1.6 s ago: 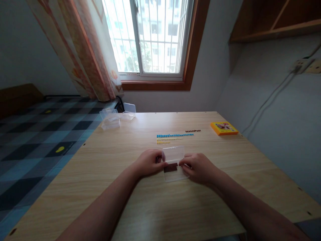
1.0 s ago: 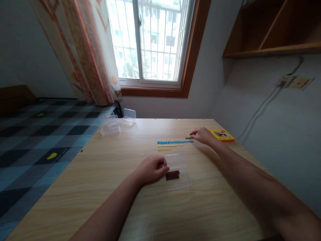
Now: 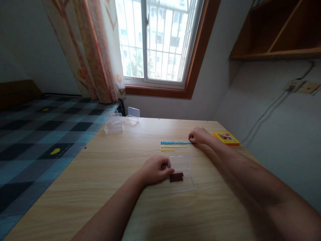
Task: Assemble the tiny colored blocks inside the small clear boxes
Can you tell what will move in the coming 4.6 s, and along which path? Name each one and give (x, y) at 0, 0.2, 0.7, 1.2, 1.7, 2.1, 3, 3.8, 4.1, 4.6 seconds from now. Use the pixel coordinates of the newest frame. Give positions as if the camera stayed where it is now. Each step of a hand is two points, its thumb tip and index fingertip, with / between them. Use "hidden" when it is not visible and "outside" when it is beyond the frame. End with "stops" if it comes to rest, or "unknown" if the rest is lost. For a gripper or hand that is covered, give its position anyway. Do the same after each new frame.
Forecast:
tiny brown block: (190, 139) (189, 139) (202, 151) (185, 186) (185, 186) (185, 186) (185, 186) (185, 182) (184, 181) (185, 178)
tiny brown block: hidden hidden (203, 151) (184, 179) (185, 178) (186, 179) (184, 176) hidden hidden hidden
right hand: (191, 140)/(190, 140) (190, 140)/(189, 140) (204, 152)/(203, 153) (191, 185)/(188, 188) (188, 178)/(188, 179) (191, 180)/(187, 183) (192, 179)/(187, 182) (189, 184)/(193, 190) (189, 182)/(191, 188) (189, 181)/(192, 186)

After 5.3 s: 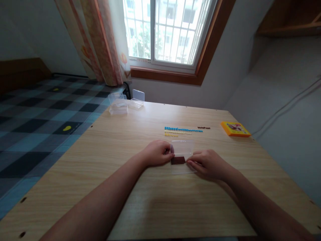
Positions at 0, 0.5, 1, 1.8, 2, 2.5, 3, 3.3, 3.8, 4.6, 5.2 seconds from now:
tiny brown block: (210, 128) (210, 128) (210, 128) (211, 126) (210, 127) (213, 130) (206, 142) (190, 161) (188, 164) (185, 163) (184, 162)
right hand: (190, 163)/(192, 169) (190, 163)/(192, 169) (196, 154)/(195, 158) (212, 129)/(208, 125) (210, 130)/(207, 126) (214, 132)/(212, 131) (205, 142)/(203, 143) (191, 162)/(188, 164) (191, 163)/(188, 165) (192, 166)/(189, 171) (190, 165)/(186, 169)

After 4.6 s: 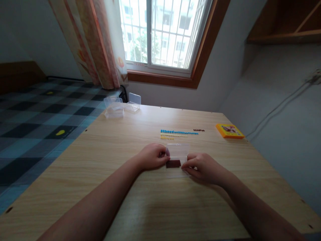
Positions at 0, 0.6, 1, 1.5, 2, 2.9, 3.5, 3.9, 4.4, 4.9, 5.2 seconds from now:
left hand: (167, 158)/(167, 160) (167, 159)/(167, 160) (167, 159)/(168, 160) (167, 160)/(158, 164) (175, 189)/(179, 180) (172, 183)/(177, 176) (183, 189)/(182, 179) (155, 136)/(154, 147) (148, 129)/(152, 141) (149, 130)/(153, 142) (151, 131)/(152, 142)
right hand: (187, 169)/(185, 174) (186, 168)/(182, 173) (187, 168)/(182, 171) (189, 169)/(186, 174) (188, 169)/(185, 173) (187, 169)/(187, 174) (194, 157)/(190, 160) (207, 134)/(204, 130) (199, 127)/(198, 126) (195, 129)/(193, 128) (194, 129)/(193, 131)

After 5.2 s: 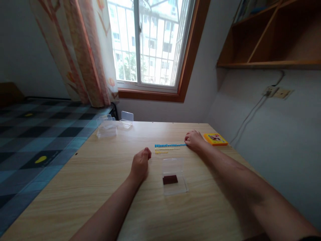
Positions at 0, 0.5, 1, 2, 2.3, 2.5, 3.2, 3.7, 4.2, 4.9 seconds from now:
tiny brown block: (186, 141) (193, 146) (179, 189) stops
tiny brown block: (191, 144) (194, 146) (178, 185) (178, 180) (179, 180) (179, 181) (177, 176) (177, 176) (177, 177) hidden
left hand: (147, 148)/(149, 159) (151, 151)/(151, 161) (153, 152)/(154, 160) (155, 154)/(157, 163) (157, 157)/(158, 164) (157, 168)/(162, 168) (163, 178)/(165, 177) stops
right hand: (186, 141)/(186, 143) (194, 146)/(193, 148) (184, 188)/(181, 191) (180, 181)/(180, 181) (184, 179)/(183, 183) (185, 181)/(181, 186) (180, 176)/(179, 181) (180, 177)/(179, 182) (181, 177)/(179, 182) (182, 192)/(181, 195)

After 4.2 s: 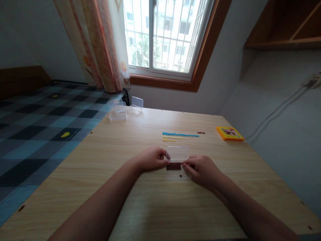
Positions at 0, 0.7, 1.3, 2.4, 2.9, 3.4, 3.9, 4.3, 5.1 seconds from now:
tiny brown block: (181, 176) (182, 177) (183, 177) (182, 166) (183, 165) (182, 165) (182, 165) hidden hidden
tiny brown block: hidden hidden hidden hidden hidden (204, 133) (204, 133) (204, 133) (204, 140)
tiny brown block: hidden hidden hidden hidden hidden hidden hidden (204, 132) (205, 141)
left hand: (167, 164)/(169, 164) (167, 164)/(169, 163) (168, 164)/(169, 163) (167, 164)/(169, 164) (167, 164)/(169, 164) (167, 164)/(169, 164) (167, 164)/(169, 164) (169, 161)/(168, 163) (167, 147)/(166, 156)
right hand: (185, 165)/(183, 170) (186, 179)/(184, 181) (185, 176)/(190, 184) (186, 167)/(186, 174) (187, 166)/(186, 172) (186, 166)/(188, 174) (185, 167)/(188, 174) (202, 148)/(200, 156) (202, 135)/(197, 131)

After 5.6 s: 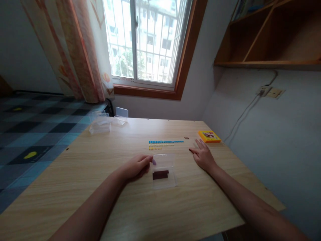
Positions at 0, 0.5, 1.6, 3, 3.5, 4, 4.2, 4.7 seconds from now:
tiny brown block: (190, 149) (186, 164) (176, 173) (166, 185) (169, 175) stops
tiny brown block: (191, 151) (182, 160) (177, 171) (166, 182) hidden hidden hidden hidden
left hand: (154, 158)/(154, 166) (154, 158)/(153, 166) (157, 166)/(154, 170) (154, 176)/(157, 172) stops
right hand: (194, 153)/(189, 149) (192, 162)/(186, 157) (178, 173)/(177, 175) (168, 184)/(168, 185) (174, 177)/(172, 182) (175, 177)/(173, 181) (174, 175)/(171, 179) (174, 174)/(170, 177)

